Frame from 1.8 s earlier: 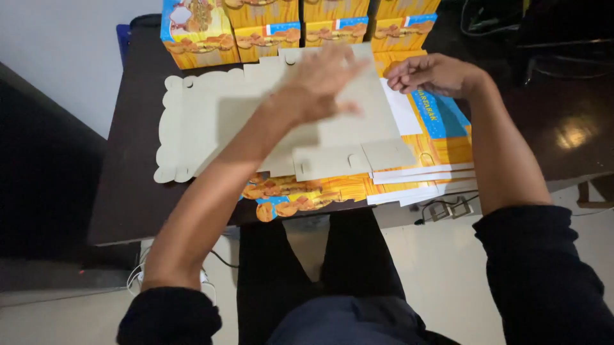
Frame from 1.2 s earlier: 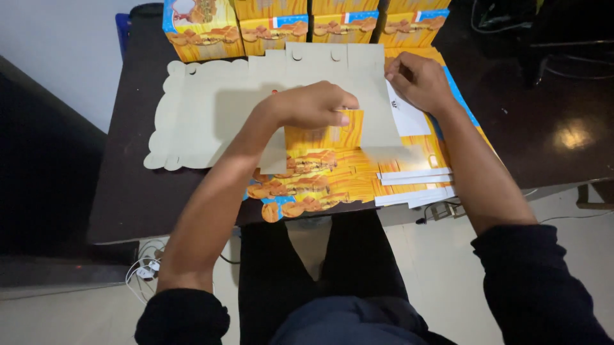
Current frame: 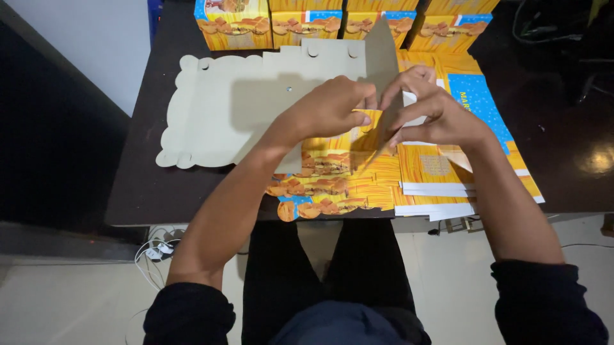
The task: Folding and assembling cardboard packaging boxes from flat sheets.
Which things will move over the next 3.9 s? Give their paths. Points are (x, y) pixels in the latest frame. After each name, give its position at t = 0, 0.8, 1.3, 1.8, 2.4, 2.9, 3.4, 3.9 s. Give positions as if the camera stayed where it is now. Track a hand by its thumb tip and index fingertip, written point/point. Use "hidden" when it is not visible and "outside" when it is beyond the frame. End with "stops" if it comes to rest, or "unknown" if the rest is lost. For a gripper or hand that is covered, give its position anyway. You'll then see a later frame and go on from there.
yellow and blue cardboard box blank with grey inside: (288, 105) (301, 107) (305, 104) (301, 107) (294, 104) stops
left hand: (369, 122)/(368, 113) (386, 116)/(389, 117) (400, 126)/(415, 103) (394, 107)/(382, 116) (369, 100)/(392, 80) (357, 95)/(391, 86) (364, 101)/(396, 92) (387, 114)/(387, 103)
right hand: (390, 144)/(384, 141) (433, 73)/(450, 80) (397, 111)/(411, 114) (385, 125)/(399, 92) (386, 118)/(400, 111) (393, 109)/(401, 105) (389, 104)/(395, 100) (383, 112)/(401, 86)

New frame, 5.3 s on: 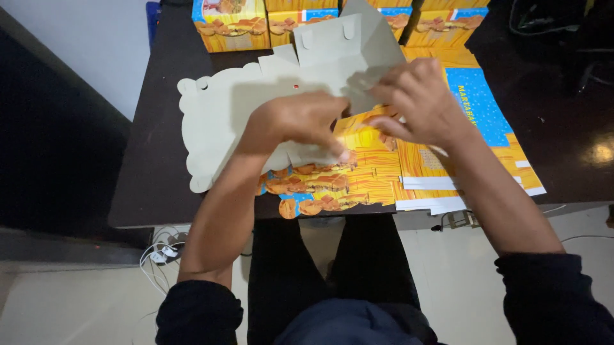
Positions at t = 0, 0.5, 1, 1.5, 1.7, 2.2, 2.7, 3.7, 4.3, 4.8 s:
yellow and blue cardboard box blank with grey inside: (299, 101) (305, 106) (294, 109) (302, 100) (302, 98) (317, 81) (315, 78) (316, 71) (300, 75) (302, 83)
left hand: (353, 164)/(334, 130) (309, 160)/(327, 147) (316, 140)/(321, 140) (295, 128)/(308, 117) (318, 129)/(332, 139) (363, 122)/(363, 125) (368, 117)/(373, 115) (374, 107)/(370, 107) (352, 126)/(345, 129) (346, 109)/(352, 111)
right hand: (367, 126)/(372, 91) (358, 137)/(351, 122) (373, 146)/(368, 139) (369, 145)/(364, 133) (357, 144)/(355, 137) (356, 143)/(355, 148) (352, 138)/(353, 139) (355, 159)/(353, 145) (350, 151)/(359, 148) (347, 151)/(347, 148)

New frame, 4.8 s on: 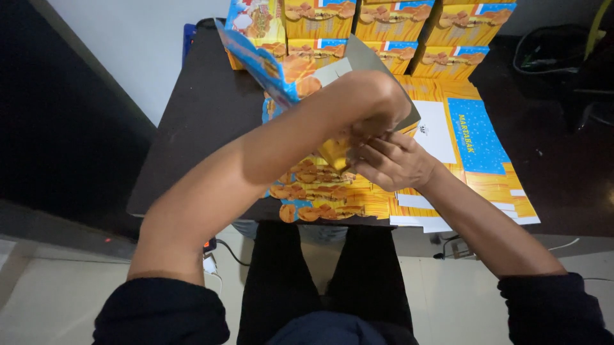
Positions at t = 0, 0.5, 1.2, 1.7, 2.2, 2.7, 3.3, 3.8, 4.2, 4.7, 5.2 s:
yellow and blue cardboard box blank with grey inside: (317, 101) (323, 96) (313, 108) (321, 130) (320, 121) (327, 89) (322, 90) (343, 82) (345, 82) (346, 84) (339, 96)
left hand: (356, 127)/(361, 129) (361, 126)/(362, 125) (384, 128)/(374, 126) (345, 213)/(343, 177) (337, 149)/(332, 151) (372, 91)/(361, 101) (321, 90)/(338, 110) (369, 95)/(377, 98) (392, 107)/(386, 103) (389, 124)/(387, 115) (366, 159)/(367, 150)
right hand: (353, 165)/(353, 162) (351, 164)/(354, 161) (360, 151)/(362, 146) (374, 130)/(377, 127) (374, 142)/(373, 134) (393, 129)/(400, 115) (393, 118)/(401, 112) (375, 135)/(377, 123) (372, 140)/(374, 132) (371, 137)/(375, 132) (372, 148)/(388, 143)

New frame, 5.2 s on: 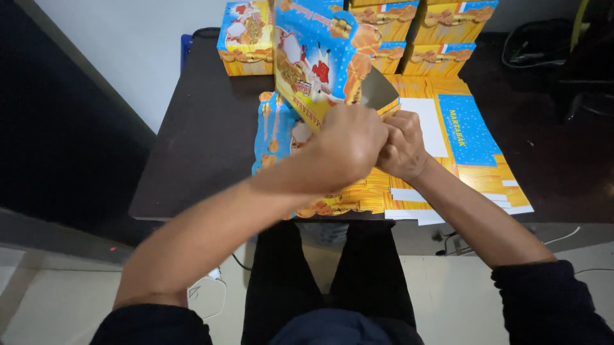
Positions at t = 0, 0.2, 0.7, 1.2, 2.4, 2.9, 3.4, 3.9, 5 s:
yellow and blue cardboard box blank with grey inside: (331, 96) (326, 101) (333, 131) (319, 120) (305, 87) (321, 94) (317, 84) (301, 85) (317, 93)
left hand: (360, 156)/(360, 147) (342, 149)/(346, 151) (303, 172)/(312, 189) (267, 149)/(289, 160) (354, 144)/(339, 141) (343, 146)/(330, 142) (318, 131)/(308, 139) (327, 123)/(318, 126) (322, 159)/(349, 124)
right hand: (365, 145)/(379, 139) (357, 157)/(369, 150) (415, 87)/(407, 82) (419, 88)/(403, 93) (373, 124)/(362, 112) (366, 133)/(359, 133) (361, 130)/(353, 126) (350, 145)/(347, 139) (347, 155)/(354, 154)

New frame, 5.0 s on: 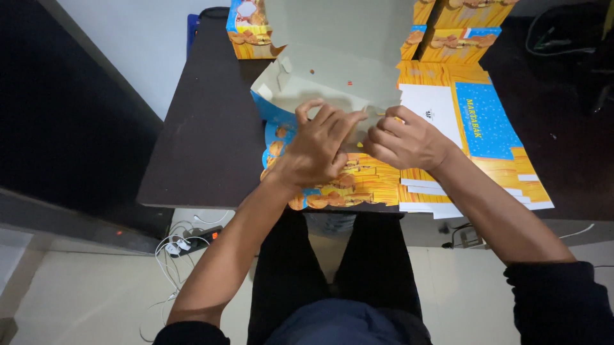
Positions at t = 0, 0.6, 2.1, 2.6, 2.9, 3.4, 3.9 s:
yellow and blue cardboard box blank with grey inside: (331, 79) (340, 77) (344, 74) (343, 73) (345, 72) (345, 72) (349, 66)
left hand: (334, 148)/(365, 112) (347, 142)/(375, 108) (349, 147)/(371, 102) (347, 146)/(375, 102) (347, 145)/(375, 103) (350, 146)/(378, 109) (351, 137)/(362, 104)
right hand: (360, 144)/(368, 144) (364, 135)/(365, 133) (364, 133)/(366, 131) (363, 136)/(369, 129) (362, 138)/(368, 127) (364, 138)/(369, 129) (366, 129)/(367, 125)

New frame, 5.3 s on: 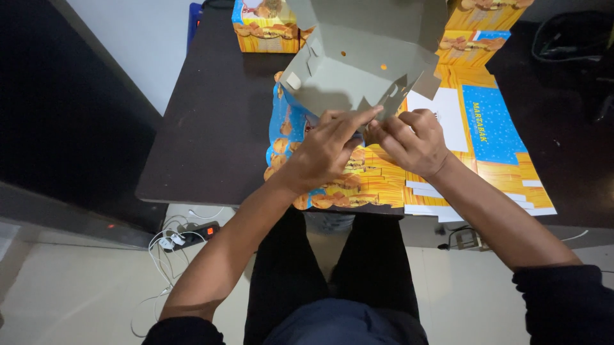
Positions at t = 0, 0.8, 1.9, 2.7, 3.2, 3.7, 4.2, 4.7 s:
yellow and blue cardboard box blank with grey inside: (363, 65) (362, 81) (363, 82) (357, 78) (354, 75) (355, 78) stops
left hand: (361, 141)/(378, 109) (367, 137)/(379, 107) (361, 126)/(363, 112) (362, 123)/(360, 117) (366, 131)/(363, 116) (376, 147)/(375, 117) (369, 133)/(360, 126) (359, 137)/(357, 121)
right hand: (375, 129)/(375, 128) (366, 146)/(368, 136) (372, 141)/(369, 133) (363, 132)/(366, 131) (364, 137)/(368, 131) (370, 140)/(374, 132) (364, 143)/(378, 125) (420, 77)/(409, 72)

